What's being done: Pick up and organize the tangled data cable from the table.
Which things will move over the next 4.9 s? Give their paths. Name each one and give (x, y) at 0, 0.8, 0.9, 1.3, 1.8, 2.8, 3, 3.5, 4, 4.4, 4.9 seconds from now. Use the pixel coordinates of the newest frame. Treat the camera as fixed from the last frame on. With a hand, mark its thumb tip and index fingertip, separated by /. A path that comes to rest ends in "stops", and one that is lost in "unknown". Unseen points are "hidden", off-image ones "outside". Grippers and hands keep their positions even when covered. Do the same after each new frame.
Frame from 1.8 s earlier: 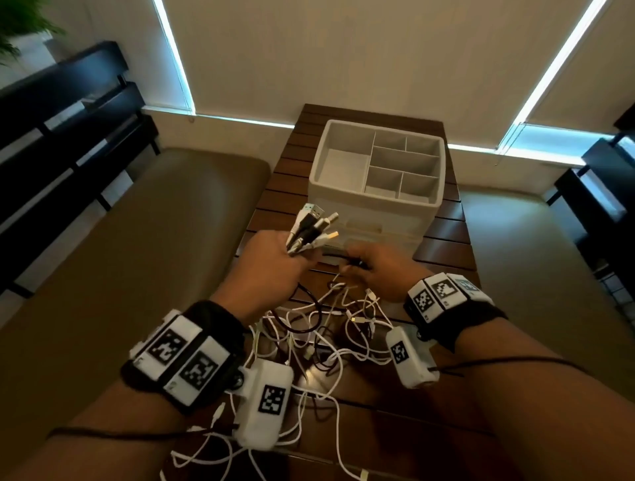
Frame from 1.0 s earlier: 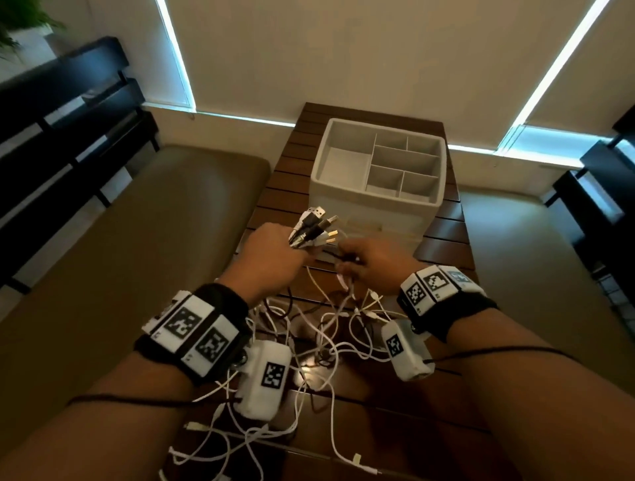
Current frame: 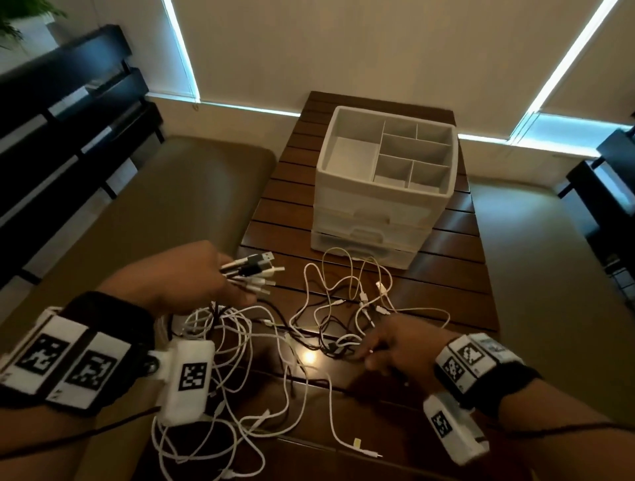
bundle of white and black data cables: (233, 332) (215, 341) (211, 341) (290, 316) (327, 330) (302, 311) (288, 307) (268, 320) (249, 297) (296, 315) (241, 299)
left hand: (256, 297)/(239, 300) (230, 300)/(221, 311) (234, 294)/(225, 302) (302, 253)/(298, 263) (358, 256)/(356, 267) (337, 246)/(329, 250) (312, 243)/(310, 241) (300, 249)/(289, 248) (276, 220)/(277, 221) (321, 242)/(326, 207) (280, 210)/(269, 226)
right hand: (367, 360)/(352, 361) (282, 323)/(284, 322) (287, 321)/(291, 321) (333, 273)/(337, 277) (332, 286)/(343, 293) (328, 250)/(323, 256) (347, 263)/(351, 268) (344, 259)/(339, 265) (373, 264)/(375, 271) (350, 258)/(345, 263) (373, 261)/(376, 267)

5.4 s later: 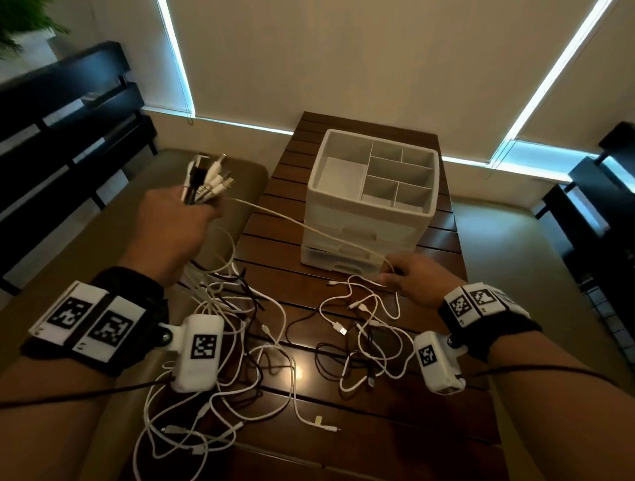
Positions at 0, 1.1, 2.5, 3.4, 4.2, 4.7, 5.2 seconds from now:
bundle of white and black data cables: (220, 298) (233, 331) (212, 336) (234, 350) (259, 349) (277, 346) (273, 349)
left hand: (222, 206)/(222, 208) (247, 275)/(232, 290) (220, 245)/(214, 261) (264, 291)/(249, 301) (283, 284)/(274, 306) (316, 283)/(306, 292) (298, 265)/(285, 284)
right hand: (377, 277)/(382, 284) (275, 312)/(273, 269) (328, 355)/(328, 364) (319, 342)/(317, 343) (341, 293)/(347, 294) (314, 326)/(321, 321) (312, 325)/(316, 327)

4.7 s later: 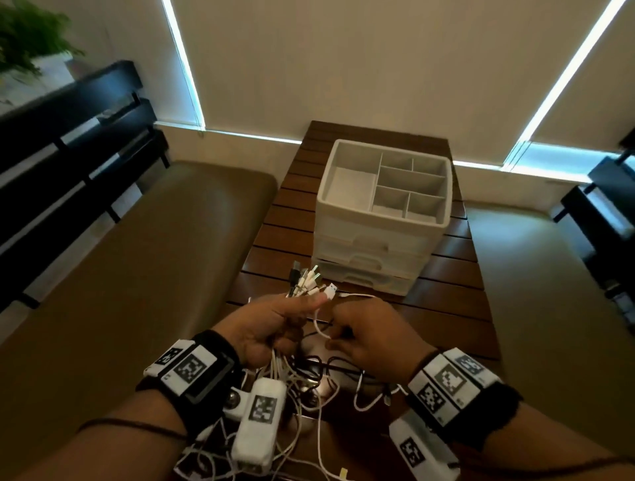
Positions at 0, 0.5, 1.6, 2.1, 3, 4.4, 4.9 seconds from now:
bundle of white and black data cables: (288, 367) (284, 371) (268, 371) (251, 361) (288, 367) (298, 365) (234, 355)
left hand: (327, 301)/(317, 310) (308, 283)/(295, 303) (316, 305)/(301, 319) (272, 298)/(259, 307) (310, 294)/(302, 301) (290, 259)/(289, 288) (265, 270)/(260, 271)
right hand: (326, 345)/(332, 340) (324, 344)/(328, 346) (355, 315)/(360, 316) (363, 402)/(358, 401) (378, 329)/(386, 337) (322, 356)/(328, 354) (363, 310)/(373, 312)

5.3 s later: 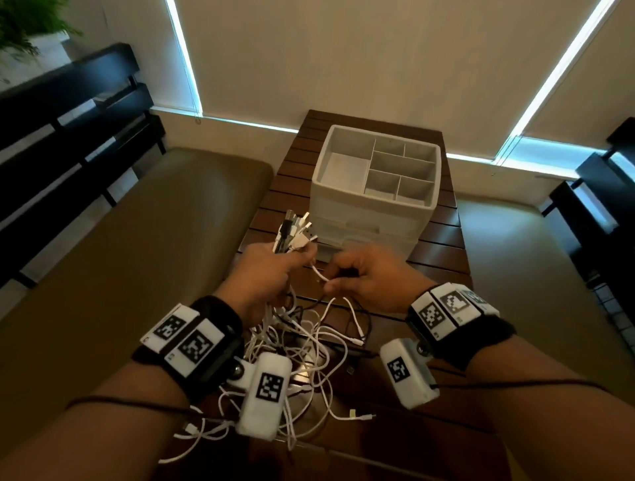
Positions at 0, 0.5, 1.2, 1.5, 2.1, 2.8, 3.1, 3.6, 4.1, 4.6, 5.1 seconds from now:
bundle of white and black data cables: (296, 337) (272, 383) (282, 353) (290, 336) (300, 340) (255, 323) (265, 321) (285, 312) (262, 321) (261, 321) (289, 330)
left hand: (316, 250)/(311, 260) (285, 369)/(268, 367) (308, 301)/(302, 307) (309, 261)/(308, 279) (312, 259)/(313, 275) (299, 238)/(288, 244) (294, 224)/(287, 227) (303, 210)/(299, 214) (257, 242)/(254, 246) (259, 255)/(256, 248) (317, 274)/(310, 275)
right hand: (324, 287)/(324, 287) (365, 308)/(363, 306) (361, 342)/(360, 340) (338, 296)/(348, 297) (306, 307)/(320, 291) (362, 290)/(366, 289) (366, 265)/(369, 263) (361, 269)/(366, 271) (386, 260)/(389, 266) (383, 206)/(384, 202) (337, 258)/(339, 253)

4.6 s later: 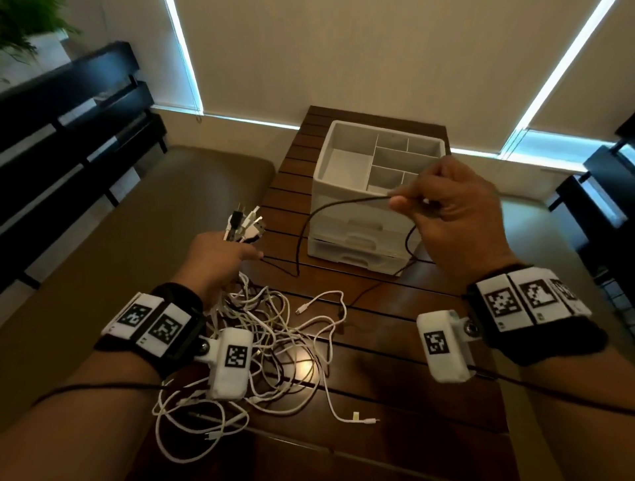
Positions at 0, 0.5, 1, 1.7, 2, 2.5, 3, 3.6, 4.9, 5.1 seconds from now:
bundle of white and black data cables: (263, 322) (291, 332) (261, 329) (263, 327) (265, 332) (320, 313) (331, 328) (315, 287) (325, 258) (317, 278)
left hand: (260, 255)/(257, 248) (319, 274)/(312, 275) (279, 278)/(274, 286) (266, 297)/(258, 299) (275, 267)/(268, 277) (346, 240)/(339, 258) (352, 240)/(351, 263) (311, 171)/(317, 211) (384, 123)/(367, 160) (367, 151)/(370, 181)
right hand: (386, 204)/(387, 200) (340, 257)/(341, 252) (377, 341)/(381, 344) (318, 297)/(311, 287) (338, 303)/(338, 301) (329, 281)/(349, 281) (325, 295)/(345, 291) (363, 298)/(367, 300) (309, 232)/(317, 194) (311, 241)/(301, 238)

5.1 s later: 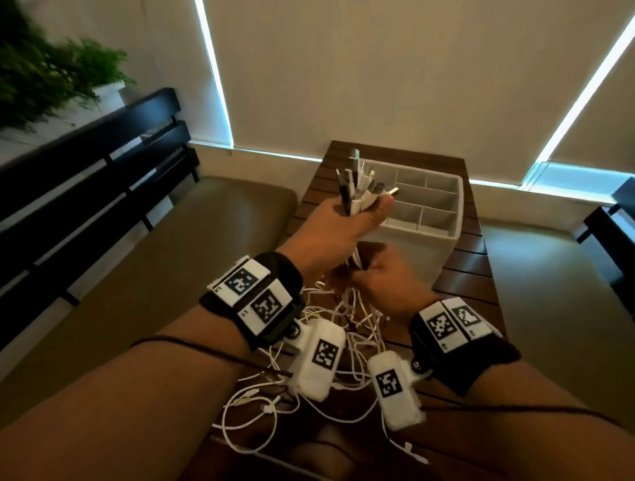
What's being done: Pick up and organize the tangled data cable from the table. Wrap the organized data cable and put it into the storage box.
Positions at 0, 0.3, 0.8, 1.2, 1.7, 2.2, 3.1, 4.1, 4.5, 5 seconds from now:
bundle of white and black data cables: (342, 307) (337, 305) (332, 295) (313, 299) hidden hidden (440, 196) (448, 273) (447, 196) (419, 188)
left hand: (390, 194)/(393, 220) (337, 248)/(336, 237) (245, 341)/(256, 356) (219, 317)/(221, 320) unknown
right hand: (337, 273)/(328, 270) (319, 246)/(321, 251) (321, 215)/(346, 226) (284, 236)/(305, 247) unknown

